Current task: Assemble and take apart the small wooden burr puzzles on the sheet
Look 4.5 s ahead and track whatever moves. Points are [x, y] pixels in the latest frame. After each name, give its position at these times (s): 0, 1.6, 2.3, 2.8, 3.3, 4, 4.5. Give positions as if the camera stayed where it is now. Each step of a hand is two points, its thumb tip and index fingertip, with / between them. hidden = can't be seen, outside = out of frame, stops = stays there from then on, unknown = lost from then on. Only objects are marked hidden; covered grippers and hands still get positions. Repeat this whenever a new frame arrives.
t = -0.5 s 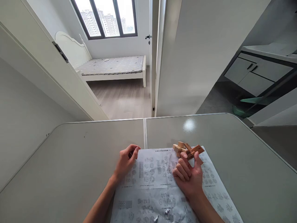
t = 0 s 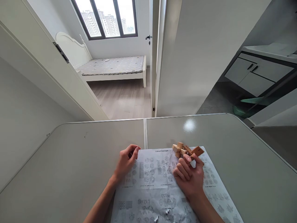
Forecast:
brown wooden plank with notched slot: [191, 154] [184, 167] [169, 173] [166, 172] [154, 162] [154, 164] [154, 166]
brown wooden plank with oval slot: [197, 152] [194, 171] [170, 175] [161, 169] [157, 157] [157, 156] [154, 160]
brown wooden plank with notched slot: [198, 160] [184, 175] [174, 170] [169, 168] [149, 159] [149, 160] [149, 162]
left hand: [139, 149]/[140, 153] [139, 149]/[140, 153] [148, 157]/[149, 157] [170, 192]/[161, 154] [158, 173]/[151, 147] [158, 173]/[152, 150] [156, 177]/[155, 151]
right hand: [192, 154]/[191, 163] [170, 162]/[170, 151] [161, 174]/[159, 176] [160, 172]/[158, 167] [160, 168]/[156, 162] [160, 167]/[159, 164] [161, 166]/[159, 160]

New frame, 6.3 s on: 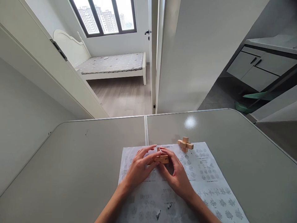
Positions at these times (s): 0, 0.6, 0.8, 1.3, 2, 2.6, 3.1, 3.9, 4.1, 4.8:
brown wooden plank with notched slot: [159, 155] [162, 154] [164, 153] [158, 149] [155, 149] [158, 158] stops
brown wooden plank with oval slot: [159, 159] [159, 162] [159, 161] [158, 161] [156, 161] [154, 163] [154, 170] [150, 178] [150, 179] [153, 190]
brown wooden plank with notched slot: [163, 159] [164, 159] [161, 157] [152, 164] [150, 159] [152, 159] [153, 158] [153, 162] [152, 161] [145, 159]
left hand: [156, 160]/[162, 154] [157, 162]/[161, 161] [157, 161]/[159, 161] [157, 162]/[156, 164] [150, 153]/[151, 157] [152, 153]/[152, 160] [154, 156]/[150, 165] [153, 156]/[150, 164] [152, 155]/[149, 164] [144, 149]/[145, 159]
right hand: [162, 163]/[160, 151] [163, 162]/[165, 148] [166, 161]/[163, 148] [168, 164]/[161, 150] [166, 160]/[159, 152] [161, 174]/[157, 160] [156, 173]/[151, 168] [154, 179]/[154, 181] [154, 180]/[153, 180] [149, 196]/[149, 191]

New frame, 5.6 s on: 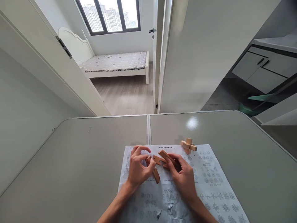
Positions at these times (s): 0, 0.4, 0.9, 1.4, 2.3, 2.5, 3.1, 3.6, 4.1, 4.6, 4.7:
brown wooden plank with notched slot: [159, 161] [163, 168] [162, 169] [162, 170] [160, 171] [152, 160] [134, 153] [137, 154] stops
brown wooden plank with oval slot: [166, 157] [165, 158] [167, 159] [167, 159] [165, 166] [154, 154] [139, 148] stops
brown wooden plank with notched slot: [154, 172] [154, 171] [154, 170] [152, 171] [155, 174] [149, 165] [132, 160] [134, 161] stops
left hand: [150, 159]/[148, 169] [150, 157]/[149, 167] [150, 156]/[149, 160] [151, 156]/[150, 156] [165, 174]/[166, 163] [155, 159]/[154, 151] [155, 161]/[160, 159] [164, 170]/[166, 172] [162, 167]/[165, 169] [165, 175]/[168, 176] [165, 175]/[168, 176]

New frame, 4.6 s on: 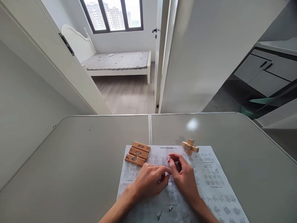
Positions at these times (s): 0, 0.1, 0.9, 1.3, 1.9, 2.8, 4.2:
pale wooden cross burr puzzle: [190, 147] [190, 147] [190, 147] [190, 147] [190, 146] [180, 146] [161, 159]
left hand: [166, 174]/[169, 175] [166, 174]/[169, 175] [166, 175]/[170, 176] [166, 174]/[170, 175] [166, 175]/[170, 176] [166, 175]/[169, 175] [163, 172]/[165, 152]
right hand: [171, 159]/[169, 157] [173, 159]/[172, 154] [176, 157]/[181, 148] [175, 157]/[184, 144] [178, 155]/[188, 142] [177, 157]/[179, 152] [165, 176]/[165, 176]

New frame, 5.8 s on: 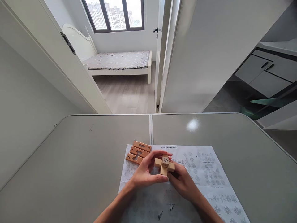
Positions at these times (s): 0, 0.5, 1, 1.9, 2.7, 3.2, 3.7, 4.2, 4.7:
left hand: [168, 182]/[168, 155] [168, 180]/[168, 155] [169, 184]/[169, 158] [171, 190]/[171, 159] [174, 182]/[168, 157] [171, 175]/[166, 153] [169, 179]/[168, 154] [171, 185]/[171, 156] [173, 184]/[172, 156]
right hand: [164, 171]/[164, 176] [163, 172]/[164, 175] [165, 172]/[171, 184] [164, 172]/[162, 173] [165, 166]/[166, 165] [164, 167]/[165, 159] [172, 173]/[164, 155] [178, 165]/[165, 156] [177, 163]/[165, 156]

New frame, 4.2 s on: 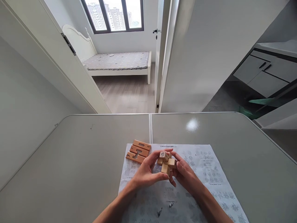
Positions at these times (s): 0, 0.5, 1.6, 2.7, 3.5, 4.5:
left hand: [169, 180]/[170, 153] [172, 180]/[170, 153] [169, 174]/[166, 152] [156, 156]/[166, 150] [169, 171]/[167, 150] [172, 177]/[168, 152]
right hand: [177, 162]/[164, 154] [175, 160]/[165, 154] [176, 160]/[163, 155] [171, 160]/[168, 157] [169, 160]/[165, 159] [164, 166]/[159, 164]

